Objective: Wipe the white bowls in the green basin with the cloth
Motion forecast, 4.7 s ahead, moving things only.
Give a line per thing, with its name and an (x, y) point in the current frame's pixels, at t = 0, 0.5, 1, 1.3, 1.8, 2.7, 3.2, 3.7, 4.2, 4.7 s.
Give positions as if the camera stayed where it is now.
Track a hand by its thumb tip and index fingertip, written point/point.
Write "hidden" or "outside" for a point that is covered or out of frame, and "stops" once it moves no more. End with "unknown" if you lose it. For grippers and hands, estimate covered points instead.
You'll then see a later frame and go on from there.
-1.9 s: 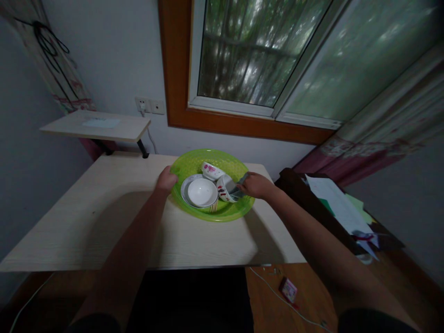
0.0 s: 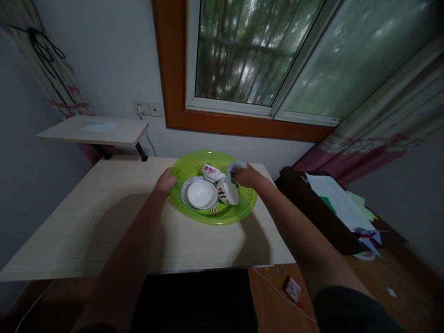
green plastic basin: (212, 188) (211, 188) (212, 188) (212, 188) (212, 188) (208, 185) (206, 184) stops
grey-blue cloth: (234, 170) (237, 192) (237, 171) (235, 169) (242, 183) (243, 178) (239, 182) (230, 192) (234, 189) (232, 177)
white bowl with red pattern: (228, 191) (227, 192) (227, 191) (227, 191) (228, 192) (228, 192) (222, 194) (214, 197) (200, 203) (200, 203)
right hand: (235, 179)/(232, 182) (237, 192)/(246, 196) (240, 181)/(234, 184) (236, 180)/(231, 178) (240, 191)/(246, 196) (239, 188)/(242, 191) (236, 185)/(236, 195) (216, 192)/(221, 202) (223, 197)/(233, 205) (228, 183)/(231, 186)

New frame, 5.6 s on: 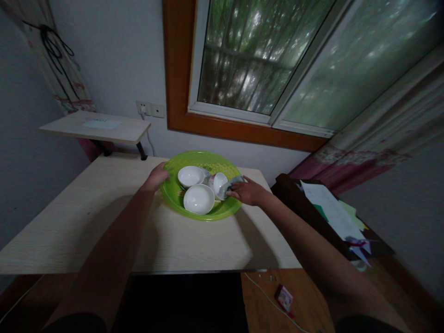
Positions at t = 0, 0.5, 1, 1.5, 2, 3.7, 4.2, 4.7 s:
grey-blue cloth: (230, 187) (224, 197) (228, 187) (225, 199) (227, 187) (230, 175) (230, 174) (229, 169)
right hand: (225, 195)/(229, 197) (214, 208)/(229, 218) (225, 195)/(232, 199) (215, 208)/(229, 218) (224, 195)/(228, 197) (232, 184)/(229, 185) (234, 184)/(228, 185) (231, 180)/(224, 180)

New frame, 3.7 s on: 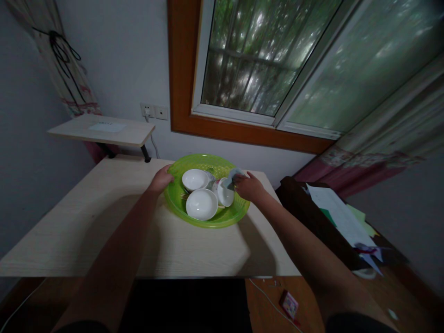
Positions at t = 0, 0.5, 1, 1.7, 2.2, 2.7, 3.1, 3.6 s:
grey-blue cloth: (234, 178) (234, 177) (233, 171) (231, 203) (233, 180) (237, 177) (236, 186) (222, 171)
right hand: (236, 187)/(233, 188) (238, 188)/(232, 188) (235, 183)/(228, 183) (226, 210)/(238, 219) (239, 187)/(231, 187) (232, 189)/(235, 189) (233, 195)/(239, 197) (234, 182)/(225, 181)

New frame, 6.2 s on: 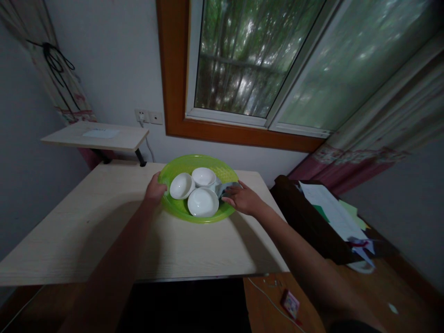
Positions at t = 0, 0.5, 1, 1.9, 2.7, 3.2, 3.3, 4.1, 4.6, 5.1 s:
grey-blue cloth: (228, 189) (220, 205) (224, 181) (225, 176) (226, 180) (223, 174) (224, 177) (225, 181) (225, 179) (227, 190)
right hand: (223, 199)/(224, 200) (211, 219)/(222, 222) (218, 191)/(225, 191) (224, 188)/(222, 186) (224, 192)/(224, 192) (223, 186)/(221, 185) (224, 190)/(224, 190) (226, 188)/(225, 187) (223, 189)/(224, 187) (225, 197)/(228, 198)

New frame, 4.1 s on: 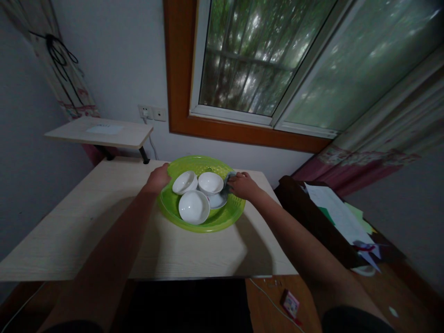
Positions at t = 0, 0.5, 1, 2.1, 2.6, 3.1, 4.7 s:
grey-blue cloth: (229, 180) (229, 179) (231, 190) (233, 198) (233, 184) (230, 176) hidden
right hand: (230, 188)/(229, 187) (227, 189)/(228, 186) (230, 197)/(232, 198) (230, 200)/(233, 204) (229, 187)/(228, 189) (227, 185)/(225, 185) unknown

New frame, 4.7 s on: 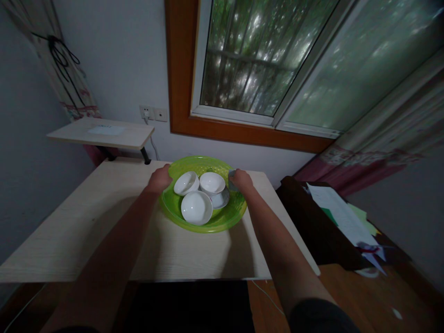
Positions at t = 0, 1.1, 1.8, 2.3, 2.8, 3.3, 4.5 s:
grey-blue cloth: hidden (231, 179) (233, 180) (235, 179) (226, 171) (229, 200) (229, 199)

